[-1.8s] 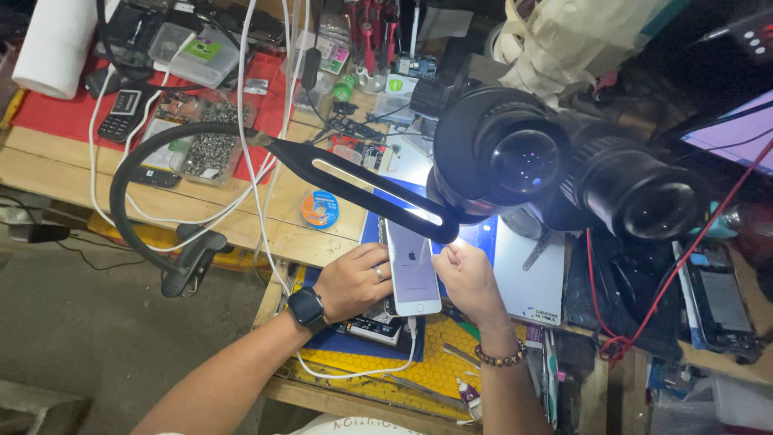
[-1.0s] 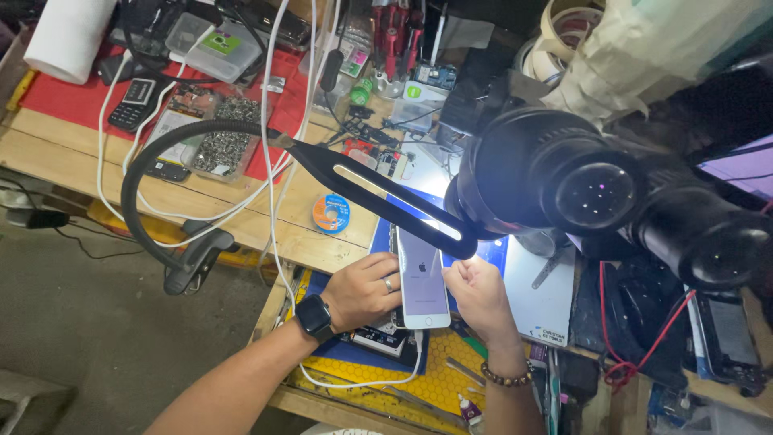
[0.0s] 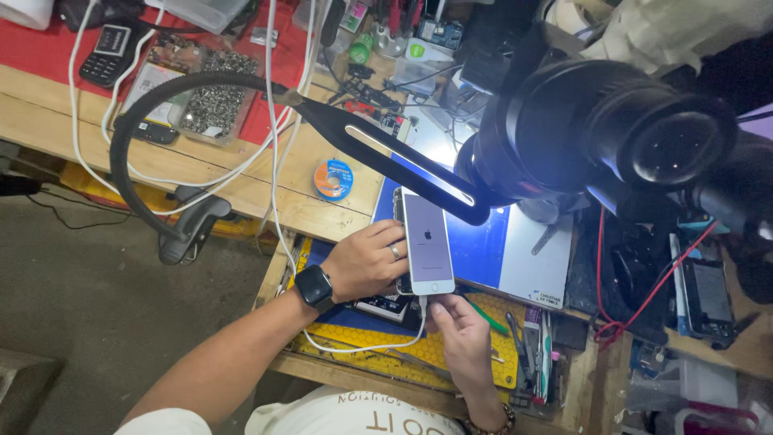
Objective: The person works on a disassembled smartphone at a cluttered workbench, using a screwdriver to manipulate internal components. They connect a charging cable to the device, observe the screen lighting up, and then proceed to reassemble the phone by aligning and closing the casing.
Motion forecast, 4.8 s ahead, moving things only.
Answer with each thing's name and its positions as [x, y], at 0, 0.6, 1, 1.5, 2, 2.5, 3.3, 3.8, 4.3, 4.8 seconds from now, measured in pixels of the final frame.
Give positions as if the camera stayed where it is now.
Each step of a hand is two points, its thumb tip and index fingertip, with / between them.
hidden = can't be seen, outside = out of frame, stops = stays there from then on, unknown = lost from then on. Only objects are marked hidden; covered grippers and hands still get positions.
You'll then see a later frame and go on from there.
white smartphone with loose screen: [428, 243] [427, 242] [422, 252] [415, 263] [415, 262] [415, 260] [419, 261] stops
left hand: [400, 277]/[414, 256] [406, 293]/[416, 256] [404, 310]/[409, 270] [393, 318]/[406, 277] [392, 318]/[405, 276] [399, 317]/[404, 277] [404, 316]/[405, 279] [406, 315]/[409, 277] [413, 315]/[419, 270] [410, 316]/[413, 274]
right hand: [435, 307]/[428, 301] [435, 284]/[425, 274] [429, 297]/[420, 286] [424, 307]/[414, 295] [422, 314]/[415, 299] [418, 331]/[424, 318] [418, 318]/[426, 315] [422, 319]/[432, 312] [475, 290]/[477, 277] [448, 240]/[444, 229]

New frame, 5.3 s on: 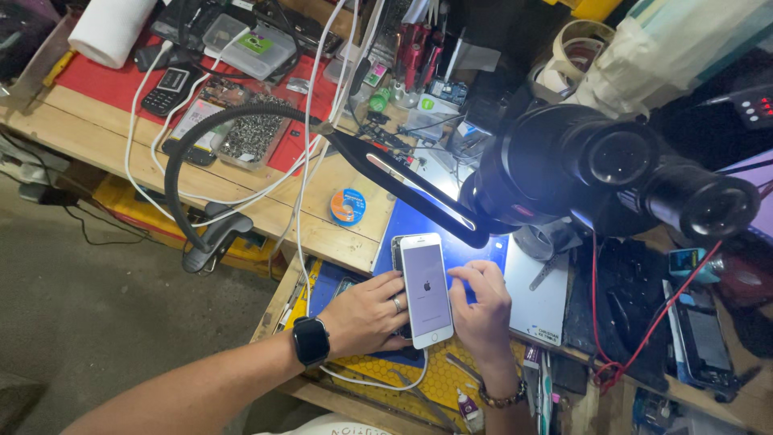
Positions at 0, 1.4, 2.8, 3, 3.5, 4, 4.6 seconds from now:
white smartphone with loose screen: [425, 290] [422, 290] [390, 286] [391, 288] [415, 290] [408, 289] [384, 276]
left hand: [409, 343]/[413, 307] [406, 343]/[411, 307] [376, 339]/[394, 299] [378, 339]/[391, 304] [402, 343]/[410, 305] [393, 344]/[404, 304] [371, 333]/[383, 298]
right hand: [457, 279]/[453, 270] [463, 293]/[469, 291] outside [479, 405]/[483, 378] [460, 331]/[463, 313] [455, 328]/[459, 312] [438, 322]/[443, 306]

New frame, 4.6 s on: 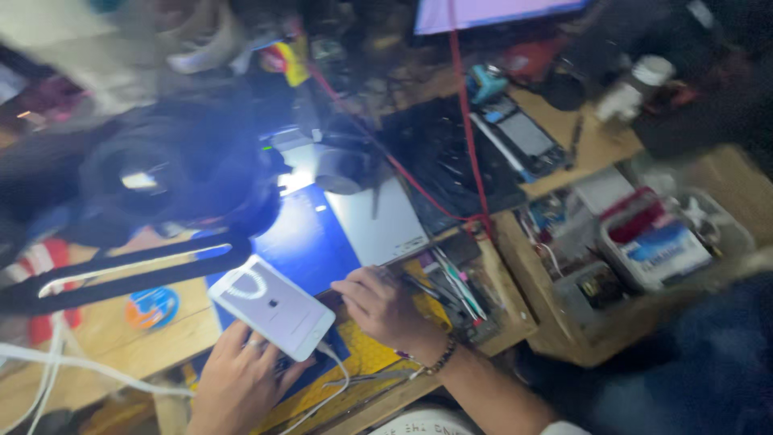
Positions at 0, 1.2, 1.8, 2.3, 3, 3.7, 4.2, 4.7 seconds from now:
white smartphone with loose screen: [273, 308] [241, 306] [268, 305] [279, 303] [293, 295] [295, 296] stops
left hand: [304, 360]/[287, 325] [275, 354]/[272, 309] [303, 359]/[285, 325] [313, 359]/[296, 319] [323, 352]/[303, 310] [326, 350]/[304, 310] [329, 346]/[304, 307] [333, 346]/[307, 303]
right hand: [347, 298]/[336, 285] [331, 303]/[320, 286] [344, 296]/[332, 285] [354, 292]/[343, 281] [362, 286]/[351, 274] [364, 285]/[352, 273] [365, 283]/[354, 271] [369, 280]/[357, 268]

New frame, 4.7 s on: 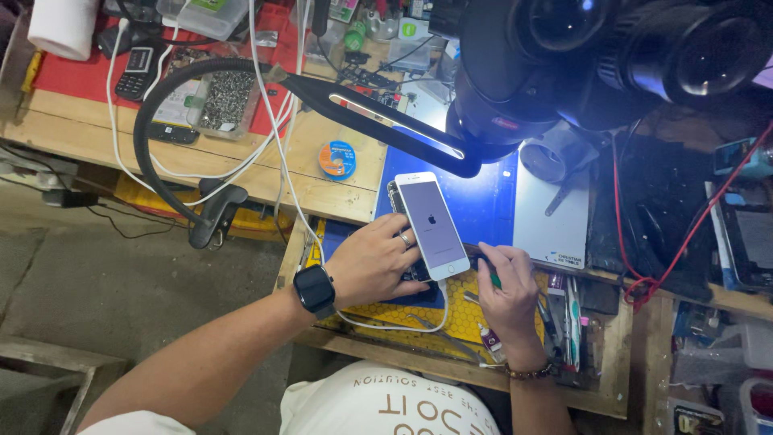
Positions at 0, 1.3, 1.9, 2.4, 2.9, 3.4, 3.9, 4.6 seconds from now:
left hand: [425, 290]/[430, 241] [430, 291]/[435, 241] [435, 291]/[437, 244] [434, 296]/[445, 235] [435, 297]/[447, 237] [435, 297]/[446, 237] [435, 292]/[436, 245] [436, 290]/[436, 243]
right hand: [482, 261]/[483, 244] [448, 282]/[478, 237] [441, 280]/[474, 240] [463, 282]/[487, 250] [475, 282]/[492, 252] [466, 282]/[488, 251] [437, 287]/[474, 250] [437, 289]/[475, 252]

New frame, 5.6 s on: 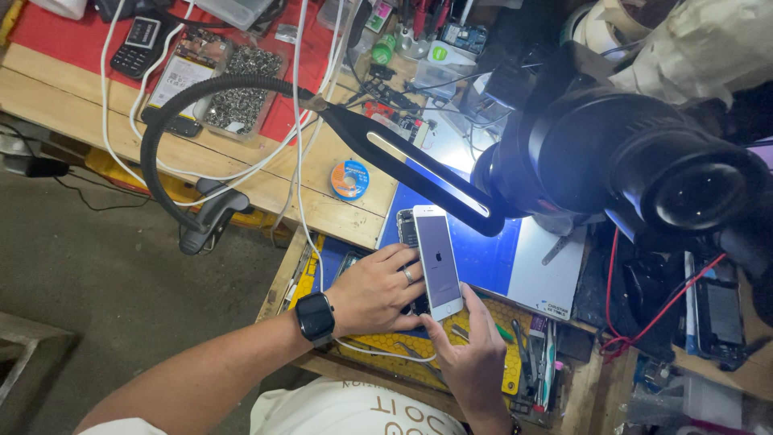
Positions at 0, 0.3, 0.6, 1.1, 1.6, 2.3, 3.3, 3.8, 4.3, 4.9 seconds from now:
left hand: [424, 320]/[429, 273] [425, 320]/[428, 276] [424, 321]/[429, 275] [424, 321]/[429, 274] [424, 323]/[430, 274] [416, 328]/[437, 270] [408, 330]/[435, 269] [401, 318]/[437, 276] [406, 309]/[438, 275] [406, 303]/[440, 275]
right hand: [423, 317]/[464, 286] [422, 318]/[464, 285] [422, 318]/[464, 285] [423, 318]/[464, 286] [425, 317]/[463, 285] [444, 318]/[467, 287] [458, 320]/[471, 290] stops

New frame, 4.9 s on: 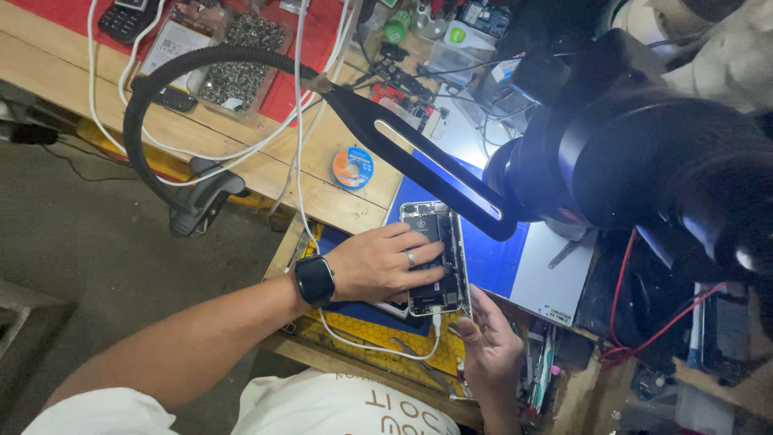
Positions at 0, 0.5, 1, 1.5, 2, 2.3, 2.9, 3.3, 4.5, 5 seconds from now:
left hand: [403, 298]/[441, 272] [405, 294]/[442, 272] [408, 292]/[441, 271] [402, 301]/[441, 271] [417, 324]/[439, 268] [420, 323]/[441, 268] [412, 333]/[403, 268] [425, 307]/[420, 267] [389, 268]/[412, 264] [386, 262]/[413, 256]
right hand: [459, 320]/[471, 288] [461, 319]/[471, 287] [460, 320]/[471, 286] [460, 320]/[470, 285] [449, 315]/[472, 282] [449, 313]/[473, 281] [442, 312]/[473, 282] [429, 310]/[470, 278] [436, 315]/[447, 278] [450, 316]/[462, 283]

